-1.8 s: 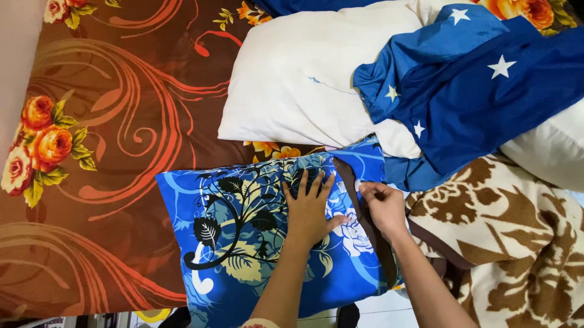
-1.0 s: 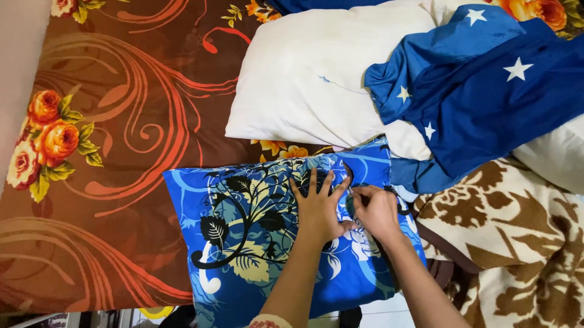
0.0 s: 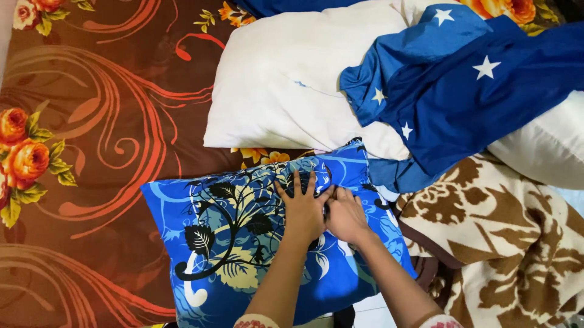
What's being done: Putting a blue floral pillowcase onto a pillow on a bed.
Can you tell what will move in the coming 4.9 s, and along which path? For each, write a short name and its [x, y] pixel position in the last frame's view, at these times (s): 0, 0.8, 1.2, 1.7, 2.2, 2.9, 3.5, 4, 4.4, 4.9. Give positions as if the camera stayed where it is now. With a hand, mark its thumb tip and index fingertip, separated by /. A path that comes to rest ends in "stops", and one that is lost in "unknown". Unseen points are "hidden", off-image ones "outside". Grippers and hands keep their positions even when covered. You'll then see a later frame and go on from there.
pillow in blue floral pillowcase: [278, 239] [277, 235] [273, 233] [268, 232] [273, 233] [273, 237] stops
left hand: [328, 213]/[333, 188] [352, 221]/[343, 180] [353, 221]/[346, 179] [379, 269]/[384, 229] [363, 238]/[363, 220] [360, 263]/[360, 221] [355, 262]/[359, 214] [350, 253]/[360, 215] [348, 246]/[359, 212] [352, 256]/[355, 220]
right hand: [329, 214]/[330, 201] [396, 258]/[400, 248] [389, 233]/[394, 227] [392, 237]/[393, 235] [366, 250]/[365, 246] [378, 250]/[376, 241] [365, 248]/[359, 236] [363, 250]/[358, 239] [352, 254]/[350, 251] [357, 265]/[357, 265]

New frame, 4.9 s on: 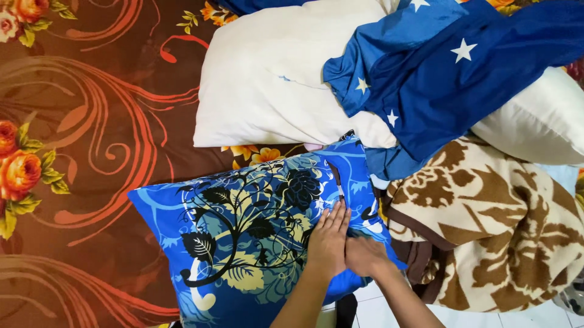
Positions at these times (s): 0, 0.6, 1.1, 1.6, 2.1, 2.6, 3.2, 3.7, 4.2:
pillow in blue floral pillowcase: [267, 232] [268, 231] [271, 229] [270, 230] [225, 156] [252, 196] [269, 211] [284, 236] [285, 257]
left hand: [345, 244]/[345, 209] [286, 215]/[260, 185] [171, 219]/[149, 232] [160, 223]/[170, 238] [41, 207]/[95, 174] [76, 224]/[107, 206] [114, 227]/[151, 220] [149, 241]/[182, 246] [154, 255]/[172, 256]
right hand: [351, 253]/[351, 253] [377, 205]/[378, 211] [374, 190]/[372, 194] [380, 175]/[371, 185] [387, 125]/[371, 124] [402, 144]/[387, 139] [398, 170]/[390, 170] [395, 186]/[387, 187] [368, 206]/[384, 209]

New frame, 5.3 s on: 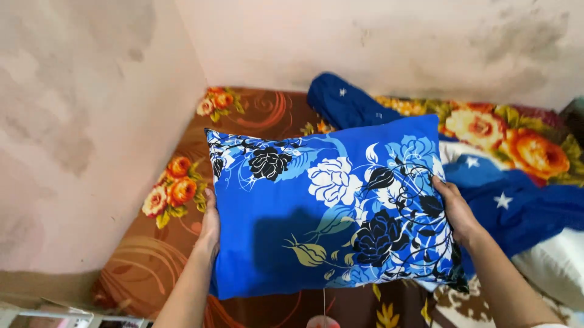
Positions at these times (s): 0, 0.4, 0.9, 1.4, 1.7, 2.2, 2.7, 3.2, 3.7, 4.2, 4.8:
pillow in blue floral pillowcase: [330, 210] [317, 189] [308, 176] [314, 173] [312, 167] [304, 159] [292, 145] [276, 131] [272, 125] stops
left hand: [208, 190]/[230, 191] [173, 173]/[201, 170] [157, 170]/[181, 168] [158, 176]/[176, 171] [152, 180]/[171, 173] [145, 180]/[160, 175] [140, 167]/[154, 163] [137, 149]/[154, 145] [139, 140]/[156, 134] [140, 143]/[156, 139] [140, 142]/[157, 139]
right hand: [436, 176]/[432, 182] [432, 138]/[430, 145] [415, 116]/[414, 124] [421, 105]/[418, 110] [422, 94]/[414, 104] [408, 81]/[403, 93] [385, 69]/[383, 81] [360, 64]/[362, 76] [356, 60]/[356, 71] [354, 69]/[355, 79] [350, 64]/[351, 74]

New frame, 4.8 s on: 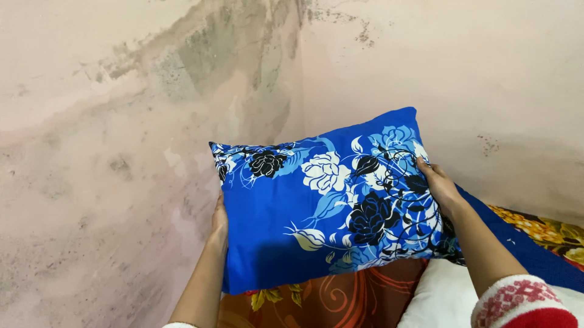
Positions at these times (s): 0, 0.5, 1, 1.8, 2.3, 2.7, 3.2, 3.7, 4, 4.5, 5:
pillow in blue floral pillowcase: [330, 204] [324, 197] [311, 186] [312, 178] [310, 183] [310, 183] [309, 182] [306, 190] [306, 200] [300, 185] [298, 183]
left hand: [220, 193]/[234, 195] [218, 190]/[231, 191] [223, 181]/[231, 185] [249, 189]/[255, 199] [261, 197]/[266, 210] [270, 204]/[273, 213] [277, 204]/[284, 215] [277, 218]/[277, 228] [277, 218]/[274, 225] [276, 203]/[272, 209] [274, 203]/[271, 209]
right hand: [420, 159]/[423, 169] [402, 149]/[407, 161] [373, 141]/[381, 150] [347, 138]/[358, 145] [334, 144]/[345, 147] [327, 144]/[339, 143] [321, 143]/[331, 142] [316, 148]/[324, 146] [335, 156]/[347, 159] [334, 160]/[345, 171] [332, 162]/[344, 168]

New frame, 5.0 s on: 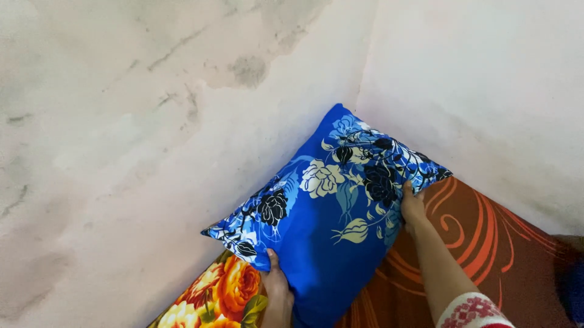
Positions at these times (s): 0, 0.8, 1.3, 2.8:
pillow in blue floral pillowcase: [327, 210] [325, 210] [328, 213] outside
left hand: [270, 250]/[267, 250] [260, 243]/[244, 255] [245, 236]/[234, 245] outside

